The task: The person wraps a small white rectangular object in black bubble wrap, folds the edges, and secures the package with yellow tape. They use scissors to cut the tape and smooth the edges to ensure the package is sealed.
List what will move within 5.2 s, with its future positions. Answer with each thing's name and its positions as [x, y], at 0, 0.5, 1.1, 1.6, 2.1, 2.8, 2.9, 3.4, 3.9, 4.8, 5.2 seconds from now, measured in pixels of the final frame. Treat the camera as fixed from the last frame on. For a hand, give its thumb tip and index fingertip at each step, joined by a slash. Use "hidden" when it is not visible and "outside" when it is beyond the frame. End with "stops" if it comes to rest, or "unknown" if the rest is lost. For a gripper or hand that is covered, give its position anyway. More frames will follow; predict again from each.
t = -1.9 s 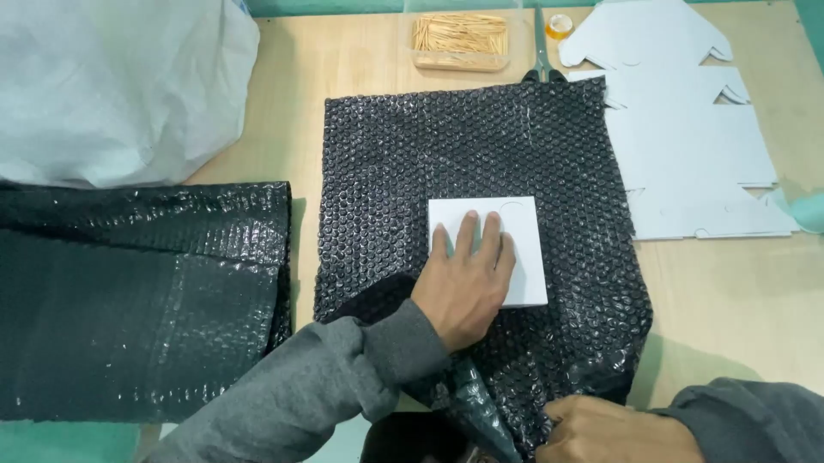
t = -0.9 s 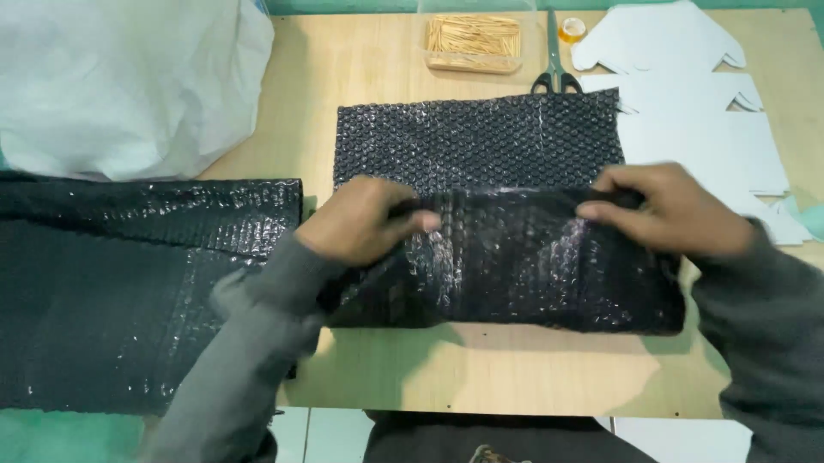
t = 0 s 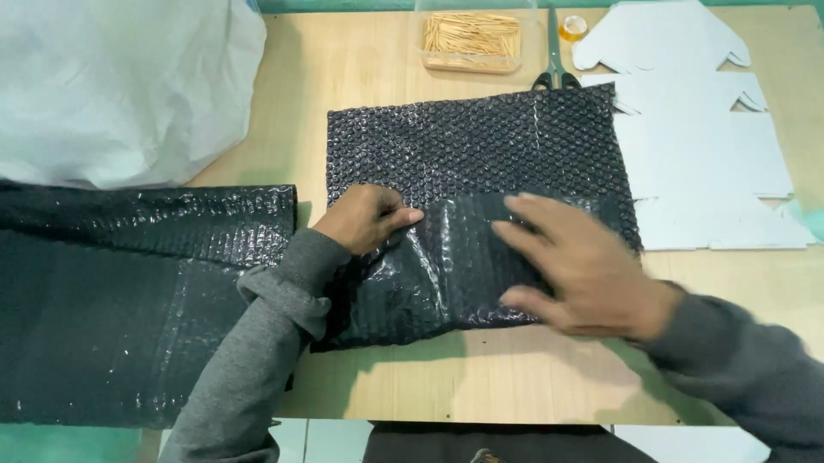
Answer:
black bubble wrap sheet: [476, 221] [474, 218] [486, 229] [487, 262] [499, 256] [489, 219] [494, 218] [491, 272] [480, 258] [490, 264] [493, 252]
left hand: [421, 215]/[390, 232] [507, 349]/[491, 228] [530, 359]/[498, 237] [550, 343]/[506, 244] [568, 349]/[538, 228] [608, 307]/[555, 223] [607, 290]/[566, 209] [495, 268]/[497, 256] [466, 226]/[452, 230] [459, 301]/[483, 267] [480, 328]/[476, 274]
right hand: [507, 301]/[500, 225] [489, 309]/[490, 214] [493, 124]/[503, 114] [510, 302]/[509, 275] [540, 158]/[534, 141] [526, 81]/[543, 73] [512, 112]/[535, 96] [550, 219]/[524, 201] [522, 260]/[510, 255] [533, 306]/[515, 295] [585, 305]/[570, 296]

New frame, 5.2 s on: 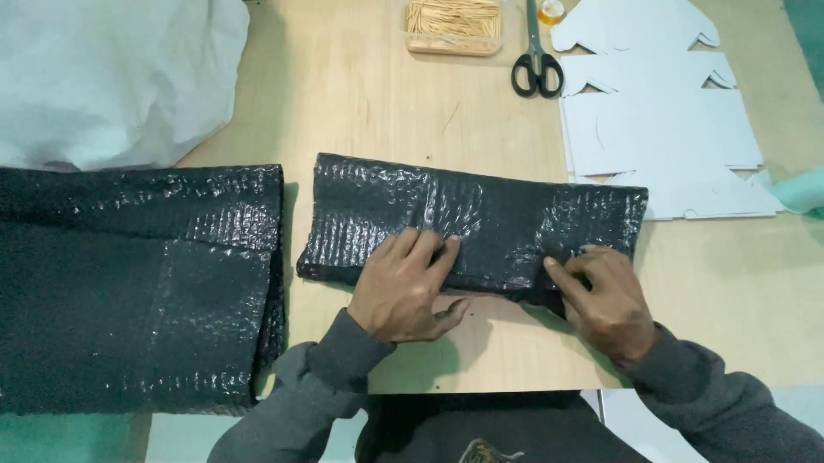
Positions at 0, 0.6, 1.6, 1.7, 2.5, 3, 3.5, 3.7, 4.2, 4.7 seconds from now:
black bubble wrap sheet: [474, 229] [475, 244] [467, 250] [464, 250] [472, 245] [465, 246] [470, 249] [468, 247] [443, 255] [433, 256]
left hand: [463, 301]/[457, 248] [508, 310]/[453, 258] [562, 261]/[558, 219] [555, 265]/[549, 235] [526, 322]/[559, 222] [533, 321]/[558, 217] [545, 258]/[548, 217] [547, 263]/[540, 238] [529, 281]/[525, 227] [513, 236]/[509, 248]
right hand: [565, 279]/[549, 270] [506, 267]/[552, 199] [558, 264]/[558, 215] [570, 302]/[571, 241] [567, 255]/[563, 253] [536, 281]/[582, 224] [572, 274]/[594, 257] [574, 285]/[586, 254] [551, 295]/[544, 250] [532, 248]/[531, 192]

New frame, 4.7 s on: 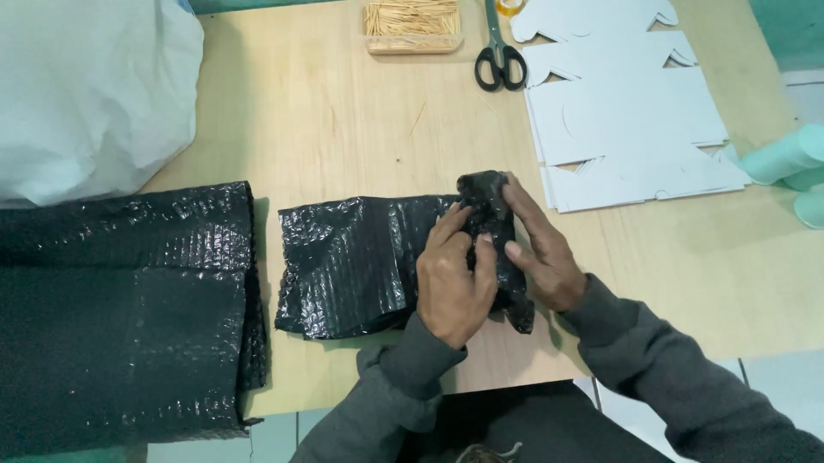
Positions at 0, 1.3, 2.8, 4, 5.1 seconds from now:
black bubble wrap sheet: [409, 261] [394, 262] [390, 255] [414, 253] [402, 261]
left hand: [486, 236]/[484, 247] [471, 289]/[464, 241] [324, 273]/[295, 267] [368, 246]/[275, 243] [336, 274]/[316, 261]
right hand: [507, 245]/[503, 189] [451, 331]/[454, 223] [444, 335]/[418, 244] [440, 345]/[418, 245] [432, 355]/[400, 248]

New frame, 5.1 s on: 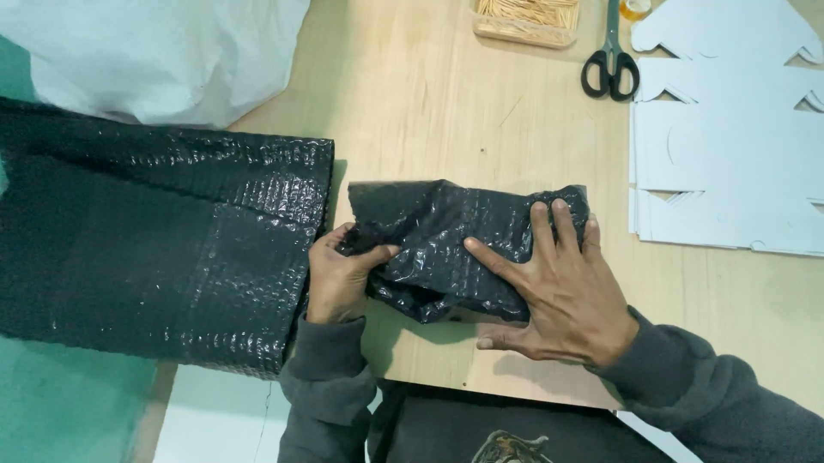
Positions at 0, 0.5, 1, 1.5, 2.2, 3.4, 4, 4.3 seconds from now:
black bubble wrap sheet: [466, 251] [461, 245] [458, 252] [512, 258] [530, 257] [524, 255] [520, 260] [524, 265]
left hand: [398, 249]/[380, 231] [375, 226]/[342, 192] [380, 235]/[331, 190] [496, 256]/[499, 202] [511, 325]/[508, 195] [487, 323]/[469, 303] [472, 283]/[476, 249] [545, 308]/[528, 217]
right hand: [475, 349]/[468, 237] [474, 353]/[459, 240] [467, 352]/[448, 243] [503, 371]/[519, 289] [518, 305]/[525, 293] [519, 306]/[527, 300] [514, 308]/[525, 303] [549, 335]/[579, 238]

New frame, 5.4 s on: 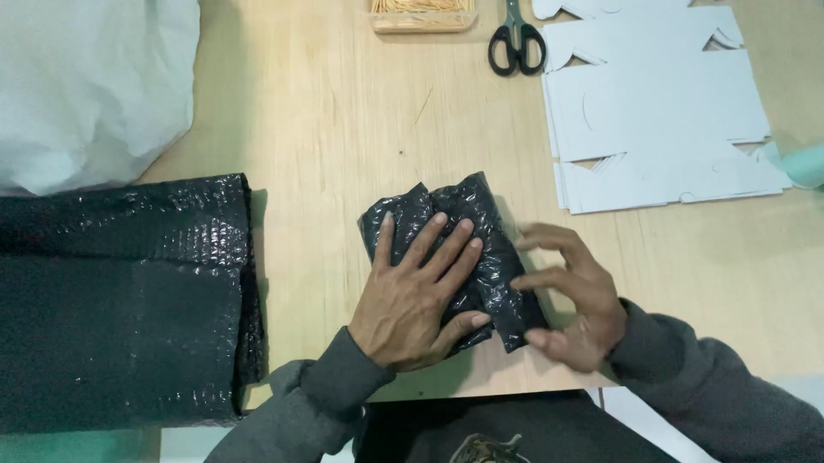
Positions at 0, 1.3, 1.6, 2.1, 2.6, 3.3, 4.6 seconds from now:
black bubble wrap sheet: [457, 264] [444, 263] [444, 262] [448, 267] [464, 281] [472, 282] [467, 299]
left hand: [486, 318]/[480, 239] [481, 308]/[467, 236] [482, 310]/[464, 231] [413, 217]/[371, 154] [415, 276]/[386, 211] [451, 269]/[440, 271] [473, 290]/[473, 277]
right hand: [534, 331]/[516, 284] [489, 255]/[482, 260] [473, 269]/[465, 260] [463, 308]/[455, 291] [502, 269]/[472, 247] [480, 298]/[484, 263] [516, 329]/[495, 302]

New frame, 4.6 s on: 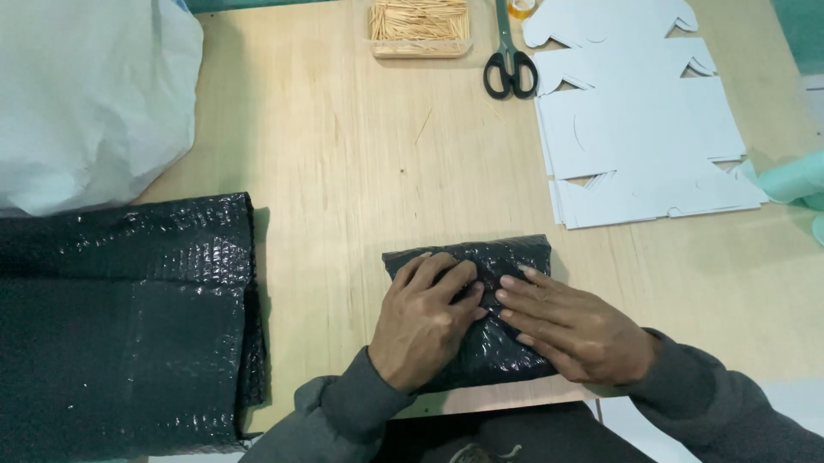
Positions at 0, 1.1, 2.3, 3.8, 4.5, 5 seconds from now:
black bubble wrap sheet: [474, 313] [489, 302] [479, 296] [513, 352] stops
yellow tape roll: [521, 6] [531, 5] [527, 13] [524, 337] [526, 335] [521, 327]
left hand: [479, 303]/[479, 290] [498, 311]/[490, 298] [486, 314]/[476, 294] [492, 354]/[484, 320] [499, 355]/[499, 320] [531, 374]/[495, 305]
right hand: [522, 341]/[502, 315] [550, 6]/outside [530, 19]/[535, 10] [535, 350]/[527, 332] [544, 373]/[535, 363] [547, 366]/[539, 358]

